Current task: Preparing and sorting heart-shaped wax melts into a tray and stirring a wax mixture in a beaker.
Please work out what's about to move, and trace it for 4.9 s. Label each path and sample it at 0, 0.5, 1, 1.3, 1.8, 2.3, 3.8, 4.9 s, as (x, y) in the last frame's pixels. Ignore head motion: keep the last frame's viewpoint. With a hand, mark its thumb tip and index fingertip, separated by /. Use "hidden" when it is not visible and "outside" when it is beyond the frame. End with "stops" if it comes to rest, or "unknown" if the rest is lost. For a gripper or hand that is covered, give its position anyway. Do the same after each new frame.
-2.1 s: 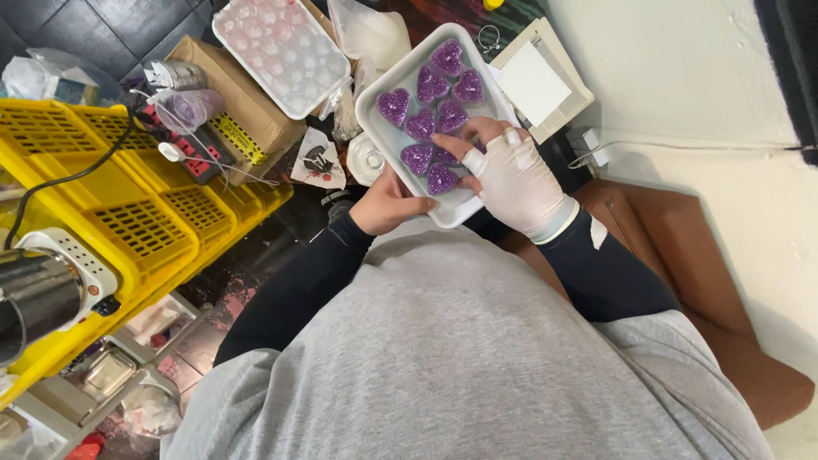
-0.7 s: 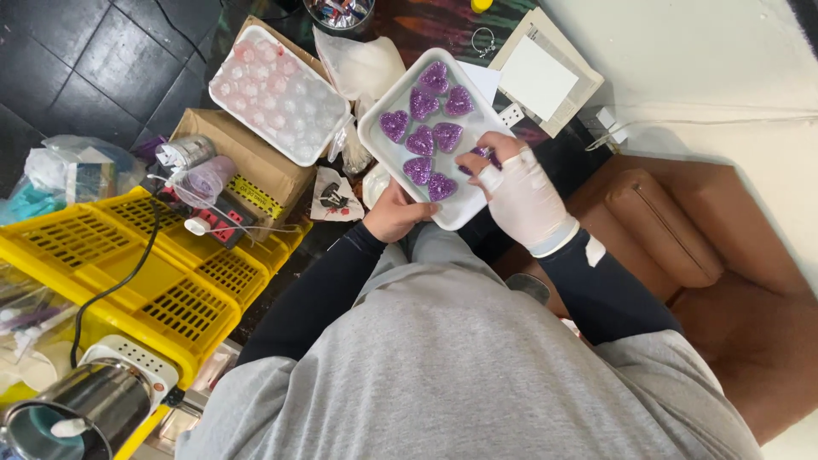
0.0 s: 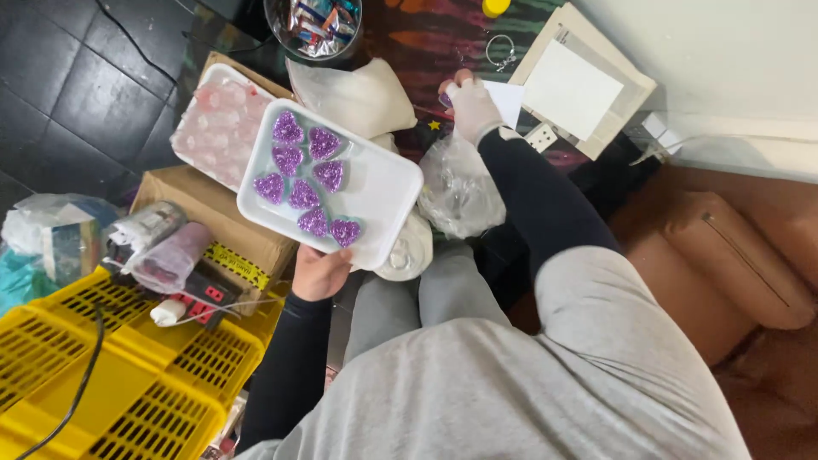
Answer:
purple glitter wax heart: (303, 194) (303, 194) (303, 194) (303, 194) (303, 194) (303, 194) (458, 178) (481, 170)
purple glitter wax heart: hidden hidden (464, 108) (467, 113) (457, 107) (461, 108) (492, 106) (492, 106)
left hand: (346, 255)/(341, 223) (354, 239)/(349, 208) (399, 203)/(397, 179) (392, 214)/(391, 190) (378, 230)/(374, 200) (382, 233)/(380, 203) (446, 210)/(442, 166) (443, 201)/(438, 163)
right hand: (454, 110)/(443, 90) (444, 96)/(436, 73) (489, 113)/(489, 106) (480, 124)/(478, 119) (485, 105)/(477, 93) (450, 117)/(474, 102) (470, 202)/(454, 172) (474, 193)/(476, 131)

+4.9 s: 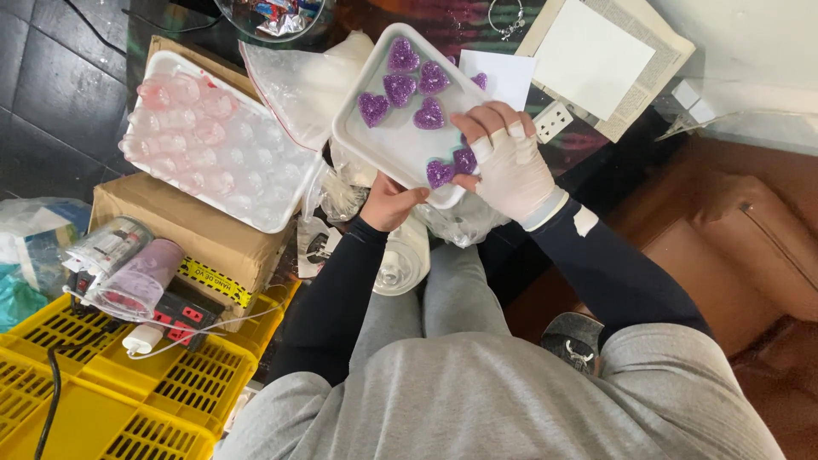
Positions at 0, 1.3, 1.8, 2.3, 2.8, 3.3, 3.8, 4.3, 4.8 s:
purple glitter wax heart: (465, 160) (514, 111) (489, 89) stops
purple glitter wax heart: (429, 114) (429, 114) (429, 114) (442, 81) (446, 107) (436, 144) (440, 158) (500, 120) hidden
purple glitter wax heart: (440, 172) (440, 172) (440, 172) (440, 172) (440, 172) (440, 172) (434, 186) (507, 133) (483, 117)
left hand: (425, 193)/(418, 150) (380, 187)/(377, 151) (382, 191)/(380, 152) (410, 185)/(404, 138) (412, 191)/(408, 148) (412, 190)/(408, 144) (413, 194)/(407, 144) (389, 182)/(393, 149) (352, 192)/(353, 151)
right hand: (458, 187)/(454, 117) (507, 133)/(511, 107) (504, 100)/(525, 70) (446, 177)/(447, 95) (443, 183)/(460, 97) (449, 192)/(442, 127) (444, 188)/(418, 165) (509, 148)/(495, 115) (483, 129)/(487, 106)

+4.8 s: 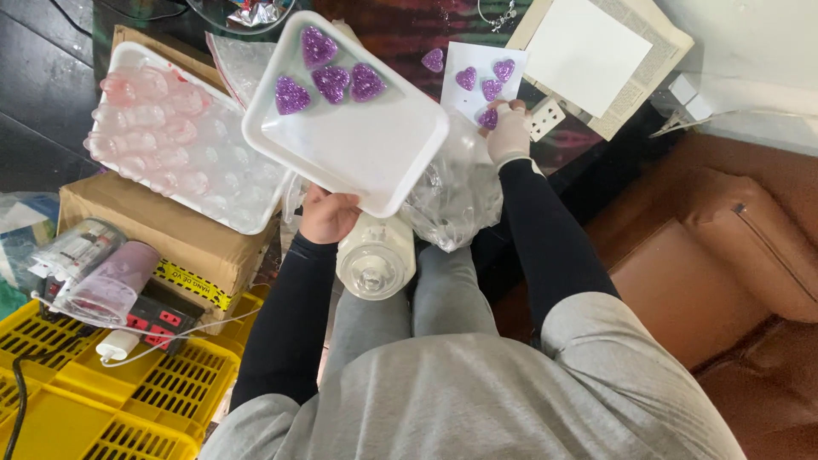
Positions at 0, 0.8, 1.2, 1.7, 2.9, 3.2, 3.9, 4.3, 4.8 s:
purple glitter wax heart: (331, 83) (331, 83) (331, 83) (439, 138) (456, 154) (472, 165) (467, 165) (461, 169) (458, 136)
purple glitter wax heart: (366, 82) (456, 136) (464, 143) hidden hidden hidden hidden hidden hidden
left hand: (352, 202)/(353, 160) (393, 219)/(402, 171) (406, 220)/(413, 177) (412, 224)/(417, 180) (411, 217)/(413, 164) (408, 216)/(410, 161) (414, 209)/(417, 162) (419, 209)/(419, 161) (414, 192)/(416, 168)
right hand: (488, 132)/(492, 108) (440, 178)/(450, 107) (439, 166)/(465, 106) (435, 158)/(436, 132) (458, 169)/(449, 140) (480, 189)/(456, 168) (480, 181)/(444, 163) (475, 188)/(437, 166) (496, 148)/(473, 109)

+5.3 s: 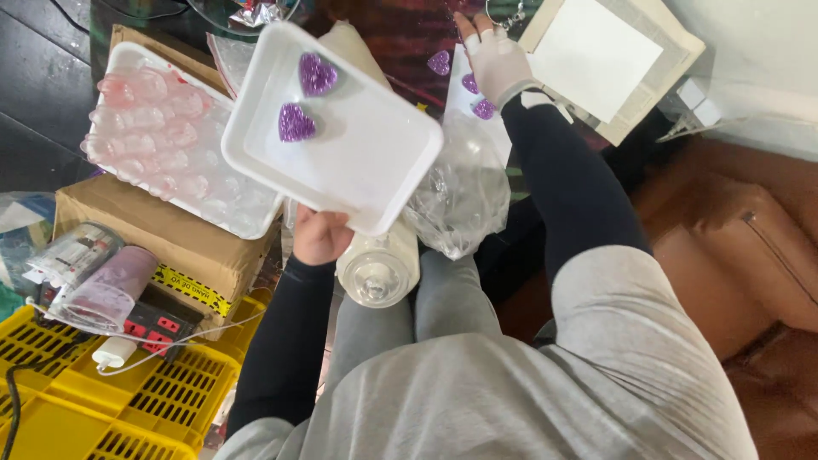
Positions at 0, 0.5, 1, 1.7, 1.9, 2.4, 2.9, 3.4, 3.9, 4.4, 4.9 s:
purple glitter wax heart: (316, 74) (316, 74) (436, 149) (401, 179) (453, 167) (567, 142) (502, 123) (497, 148) (497, 148) hidden hidden
purple glitter wax heart: (465, 98) (454, 56) (454, 56) (454, 56) (454, 56) (454, 56) (454, 56) (454, 56) (454, 56) hidden hidden
purple glitter wax heart: (295, 123) (295, 123) (295, 123) (401, 180) (405, 170) (434, 154) (460, 141) (482, 129) (482, 129) hidden hidden
left hand: (342, 221)/(342, 173) (381, 218)/(383, 176) (415, 218)/(421, 173) (418, 223)/(418, 164) (422, 225)/(421, 163) (378, 207)/(383, 165) (364, 206)/(364, 159) (363, 209)/(363, 167) (382, 276)/(378, 225) outside/(315, 415) outside
right hand: (468, 50)/(461, 8) (506, 26)/(510, 8) (473, 122)/(447, 93) (435, 170)/(388, 165) (440, 154)/(386, 157) (563, 131)/(588, 88) (493, 134)/(503, 97) (526, 145)/(545, 119) (511, 226)/(485, 182) (437, 457)/(369, 358) outside

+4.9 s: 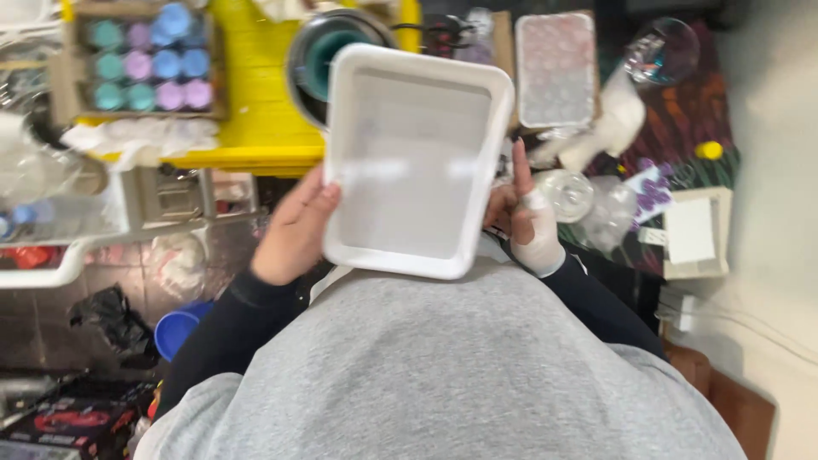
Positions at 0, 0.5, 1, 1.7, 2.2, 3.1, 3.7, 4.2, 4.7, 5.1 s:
left hand: (335, 188)/(351, 160) (205, 135)/(207, 120) (238, 88)/(233, 84) (122, 81)/(96, 45) (42, 128)/(24, 88) (91, 155)/(78, 124) (96, 154)/(85, 124) (102, 155)/(93, 126) (105, 157)/(98, 128) (109, 156)/(100, 127)
right hand: (526, 221)/(516, 148) (469, 179)/(465, 154) (463, 175)/(457, 160) (415, 199)/(410, 190) (309, 184)/(328, 131) (303, 142)/(292, 118) (333, 144)/(326, 141) (310, 169)/(293, 141) (314, 168)/(311, 126) (312, 191)/(300, 168)

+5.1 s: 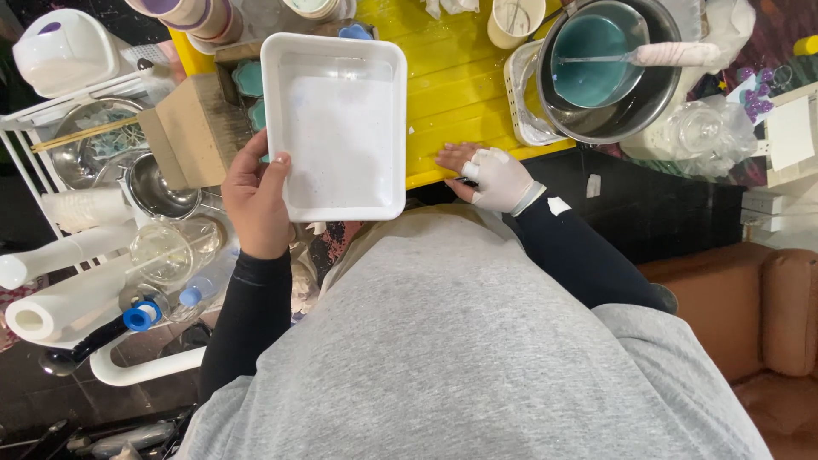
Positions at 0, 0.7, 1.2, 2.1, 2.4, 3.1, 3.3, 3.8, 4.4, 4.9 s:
left hand: (284, 159)/(272, 129) (286, 157)/(275, 128) (291, 155)/(279, 125) (299, 156)/(289, 126) stops
right hand: (450, 183)/(439, 159) (460, 178)/(443, 162) (476, 157)/(470, 152) (475, 159)/(470, 149) (481, 159)/(475, 152) (490, 161)/(478, 144) (514, 167)/(505, 154) (502, 158)/(500, 153) (473, 154)/(485, 145) (479, 146)/(483, 147)

